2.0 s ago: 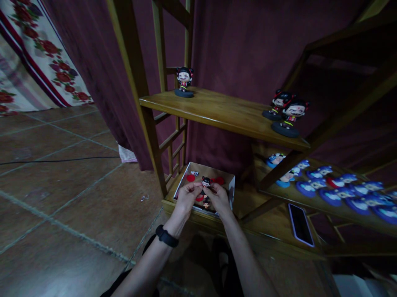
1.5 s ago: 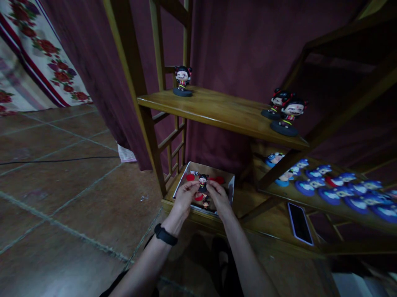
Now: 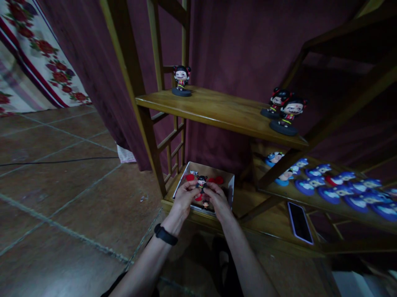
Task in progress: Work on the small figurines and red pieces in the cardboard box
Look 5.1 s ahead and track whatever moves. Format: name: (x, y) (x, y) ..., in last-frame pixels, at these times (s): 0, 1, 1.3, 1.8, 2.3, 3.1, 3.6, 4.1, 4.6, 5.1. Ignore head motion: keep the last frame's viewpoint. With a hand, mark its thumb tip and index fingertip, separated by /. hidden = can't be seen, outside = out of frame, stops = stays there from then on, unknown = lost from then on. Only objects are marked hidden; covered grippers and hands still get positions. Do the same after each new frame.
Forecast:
black-haired figurine on dark round base: (202, 183) (201, 181) (204, 184) (205, 183) (205, 183) (212, 187) (213, 188) (211, 186) (205, 182) (206, 183)
left hand: (203, 189)/(198, 183) (204, 186)/(205, 185) (201, 186)/(205, 187) (202, 185)/(205, 187) (208, 193)/(205, 181) (203, 197)/(208, 183) stops

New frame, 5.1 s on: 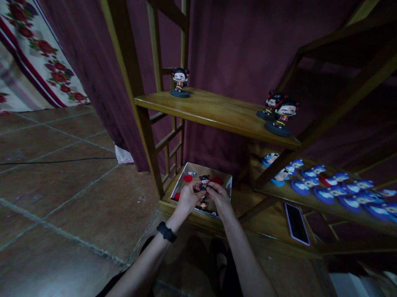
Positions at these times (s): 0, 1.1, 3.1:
black-haired figurine on dark round base: (203, 183) (191, 181) (155, 95)
left hand: (206, 192)/(205, 185) (200, 191)/(190, 177) (166, 95)/(155, 64)
right hand: (208, 187)/(206, 183) (211, 186)/(204, 183) (205, 197)/(202, 195)

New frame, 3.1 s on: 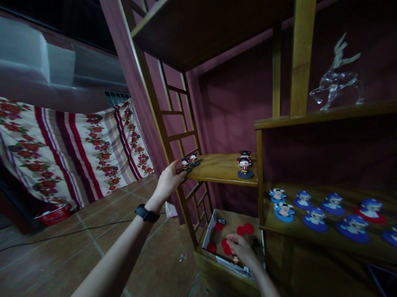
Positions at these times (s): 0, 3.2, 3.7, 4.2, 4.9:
left hand: (185, 171)/(181, 160) (228, 234)/(226, 230) (226, 232)/(224, 230) (220, 227)/(220, 227) (213, 228)/(212, 225)

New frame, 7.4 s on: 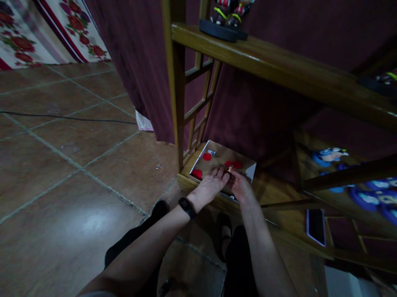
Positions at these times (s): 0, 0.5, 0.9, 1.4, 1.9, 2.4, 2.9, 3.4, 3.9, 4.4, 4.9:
tiny dark-haired figurine: (230, 169) (232, 171) (239, 170) (234, 171) (233, 170) (231, 169) (228, 171) stops
left hand: (221, 183)/(230, 178) (225, 185)/(232, 181) (227, 182)/(230, 175) (219, 164)/(221, 167) (220, 168)/(219, 167) (222, 170)/(220, 169) (224, 169)/(222, 172) (223, 174)/(222, 176) (221, 172)/(220, 175) (223, 169)/(220, 172) (221, 168)/(218, 173)
right hand: (230, 171)/(230, 169) (233, 172)/(232, 172) (238, 173)/(241, 172) (234, 172)/(234, 169) (233, 172)/(232, 167) (230, 172)/(230, 166) (229, 174)/(228, 168) (226, 175)/(224, 169) (226, 176)/(222, 170) (226, 173)/(225, 168) (225, 172)/(225, 166)

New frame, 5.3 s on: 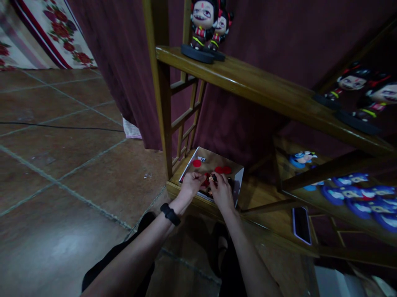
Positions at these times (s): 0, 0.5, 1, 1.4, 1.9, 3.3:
tiny dark-haired figurine: (213, 177) (213, 176) (212, 172) (213, 173) (212, 174) (207, 169)
left hand: (209, 176)/(208, 181) (210, 176)/(206, 179) (209, 177)/(210, 176) (212, 179)/(211, 177) (212, 179)/(210, 178) (206, 175)/(204, 171)

